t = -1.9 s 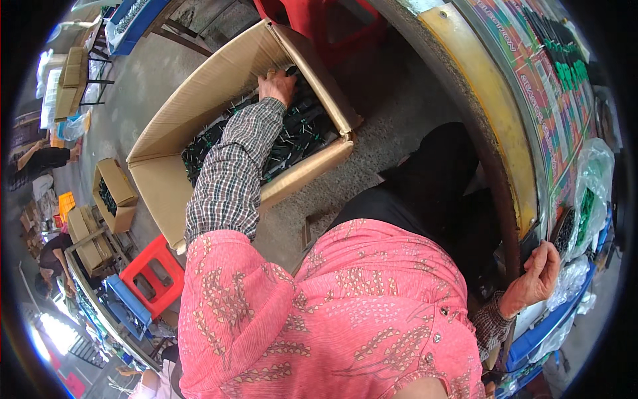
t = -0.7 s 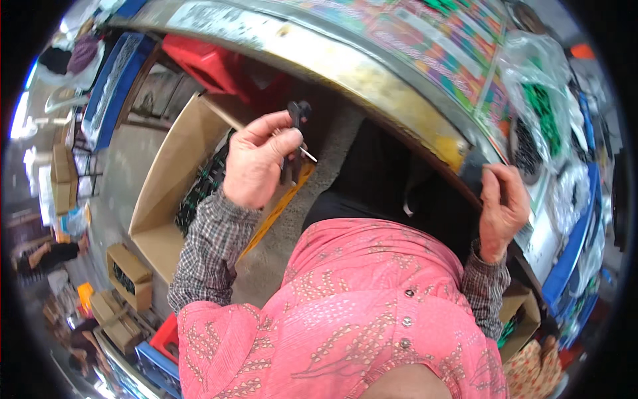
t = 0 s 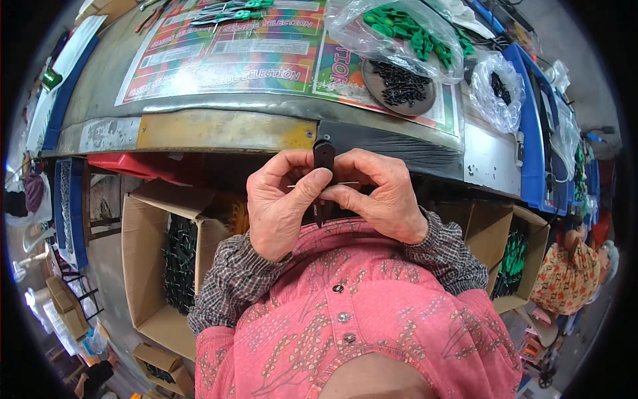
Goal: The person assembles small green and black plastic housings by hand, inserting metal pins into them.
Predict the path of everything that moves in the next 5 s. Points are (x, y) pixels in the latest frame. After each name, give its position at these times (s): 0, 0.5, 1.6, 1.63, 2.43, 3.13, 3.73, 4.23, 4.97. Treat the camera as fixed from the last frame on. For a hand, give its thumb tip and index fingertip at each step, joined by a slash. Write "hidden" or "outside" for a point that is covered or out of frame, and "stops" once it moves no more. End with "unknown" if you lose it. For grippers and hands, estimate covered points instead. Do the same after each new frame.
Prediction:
black plastic housing with metal pin: (323, 182) (337, 188) (362, 196) (363, 196) (367, 197) (370, 200) (369, 211) stops
small black plastic peg: hidden hidden hidden hidden hidden (459, 140) (383, 178) (381, 177) (372, 184)
left hand: (323, 173)/(320, 159) (332, 173)/(339, 160) (363, 178)/(364, 171) (363, 177)/(364, 171) (369, 180)/(369, 172) (371, 187)/(374, 178) (368, 199)/(372, 187) (367, 200)/(370, 189) (365, 195)/(366, 192)
right hand: (327, 195)/(330, 170) (343, 201)/(345, 180) (506, 95)/(507, 92) (503, 96)/(504, 93) (504, 94)/(505, 96) (466, 143)/(459, 132) (394, 183)/(391, 172) (385, 185)/(387, 167) (379, 185)/(382, 170)

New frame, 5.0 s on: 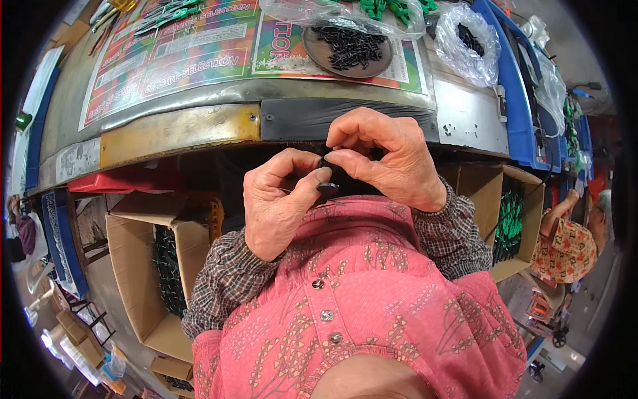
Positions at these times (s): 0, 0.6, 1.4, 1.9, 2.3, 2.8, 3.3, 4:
black plastic housing with metal pin: (324, 188) (314, 189) (313, 184) (311, 181) (312, 185) (315, 188) (314, 191) (306, 188)
small black plastic peg: (325, 160) (326, 151) (323, 142) (320, 139) (319, 143) (316, 156) (314, 159) (315, 144)
left hand: (322, 173)/(324, 169) (317, 167)/(320, 167) (308, 160)/(316, 155) (306, 162)/(311, 153) (309, 166)/(311, 157) (314, 171)/(318, 165) (315, 173)/(316, 171) (306, 166)/(310, 155)
right hand: (333, 160)/(334, 142) (342, 157)/(341, 123) (319, 181)/(325, 170) (321, 172)/(324, 171) (321, 175)/(323, 172) (323, 153)/(315, 151) (323, 151)/(316, 157) (312, 183)/(317, 176)

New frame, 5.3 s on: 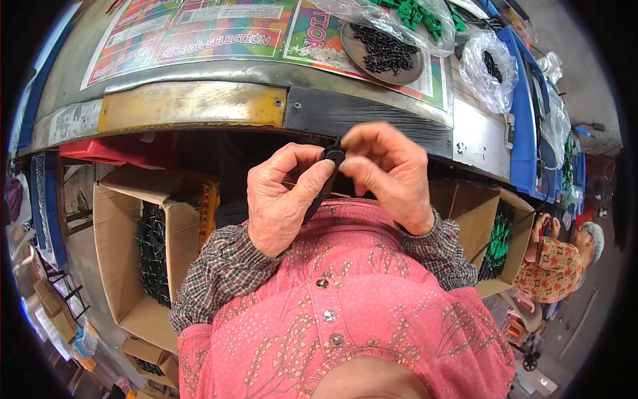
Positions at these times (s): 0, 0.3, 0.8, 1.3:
small black plastic peg: (336, 144) (333, 157) stops
left hand: (328, 166)/(329, 158) (331, 174)/(332, 168) (333, 178)/(333, 170) (335, 181)/(333, 173)
right hand: (343, 162)/(343, 152) (342, 148)/(335, 149) (346, 151)/(337, 151) (344, 156)/(336, 156)

